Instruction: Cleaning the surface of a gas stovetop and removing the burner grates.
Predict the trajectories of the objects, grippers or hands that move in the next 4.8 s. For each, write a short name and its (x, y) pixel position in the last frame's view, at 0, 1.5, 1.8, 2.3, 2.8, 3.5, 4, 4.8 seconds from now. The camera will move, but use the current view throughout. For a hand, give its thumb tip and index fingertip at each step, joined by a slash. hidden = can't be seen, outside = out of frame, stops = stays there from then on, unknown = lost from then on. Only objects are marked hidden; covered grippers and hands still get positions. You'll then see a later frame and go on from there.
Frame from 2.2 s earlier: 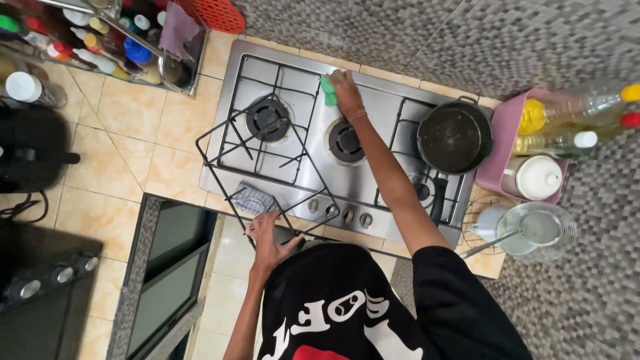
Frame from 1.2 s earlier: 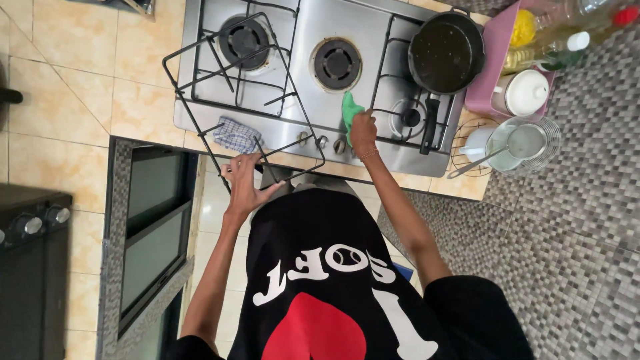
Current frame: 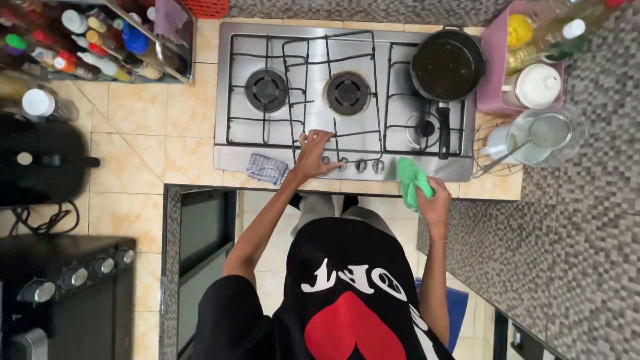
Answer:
green cleaning cloth: (412, 182) (425, 205) (426, 201) (439, 222) (439, 219) (416, 189) (400, 171) (384, 170)
black wire burner grate: (332, 95) (346, 88) (337, 85) stops
black frying pan: (447, 66) (447, 66) (447, 66) (444, 53) (439, 53) (365, 61) (281, 64) (233, 68)
left hand: (341, 168)/(333, 136) (345, 146)/(341, 116) (376, 142)/(371, 125) (437, 112)/(434, 123) (427, 110)/(424, 123) (359, 127)/(356, 139) (292, 128)/(292, 142) (247, 133)/(249, 147)
right hand: (418, 187)/(423, 177) (428, 213)/(435, 206) (427, 210)/(433, 204) (439, 231)/(447, 225) (440, 227)/(450, 218) (420, 194)/(424, 182) (407, 175)/(412, 163) (388, 175)/(394, 164)

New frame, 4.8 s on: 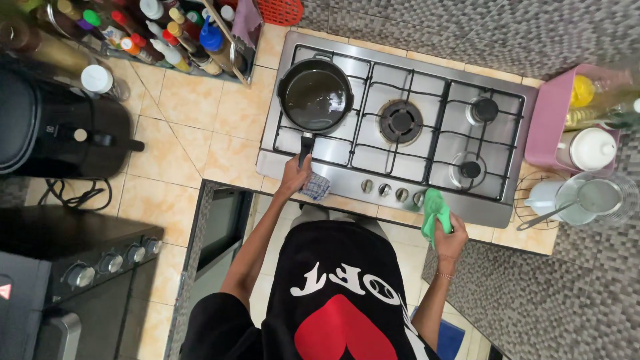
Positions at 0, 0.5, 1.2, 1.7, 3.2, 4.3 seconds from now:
green cleaning cloth: (435, 213) (433, 220) (444, 215) (462, 219) (469, 230) (487, 141)
black wire burner grate: (476, 140) (476, 140) (476, 140) (476, 140) (471, 138) (516, 86)
left hand: (311, 156)/(309, 168) (308, 154)/(306, 167) (298, 158)/(286, 147) (420, 184)/(418, 181) (459, 185)/(456, 181) (527, 95)/(513, 82)
right hand: (438, 218)/(447, 210) (437, 226)/(446, 218) (446, 226)/(457, 216) (460, 231)/(472, 217) (469, 244)/(478, 230) (481, 156)/(500, 140)

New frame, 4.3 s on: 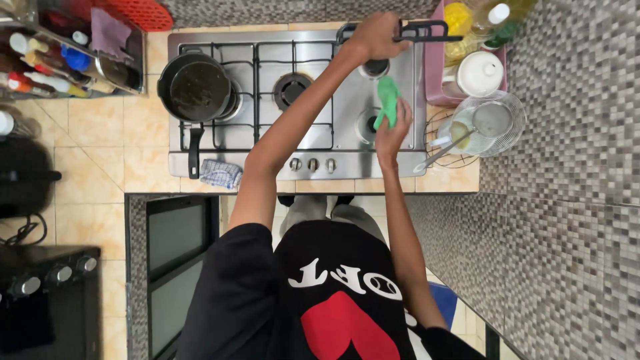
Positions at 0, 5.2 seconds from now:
green cleaning cloth: (387, 100) (354, 91)
black wire burner grate: (400, 33) (384, 5)
left hand: (408, 42)/(392, 30) (413, 11)/(405, 1)
right hand: (386, 116)/(398, 96) (348, 108)/(341, 94)

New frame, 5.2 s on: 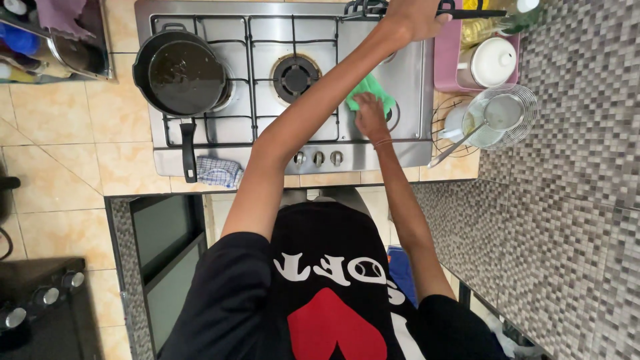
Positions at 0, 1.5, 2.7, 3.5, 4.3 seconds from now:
green cleaning cloth: (369, 93) (346, 51) (377, 93) (365, 83) (370, 85)
left hand: (448, 19)/(438, 6) (444, 13)/(424, 2) (447, 13)/(426, 2) (443, 11)/outside (442, 9)/outside
right hand: (362, 111)/(356, 96) (330, 76)/(336, 60) (371, 105)/(374, 88) (344, 95)/(347, 79) (362, 98)/(367, 77)

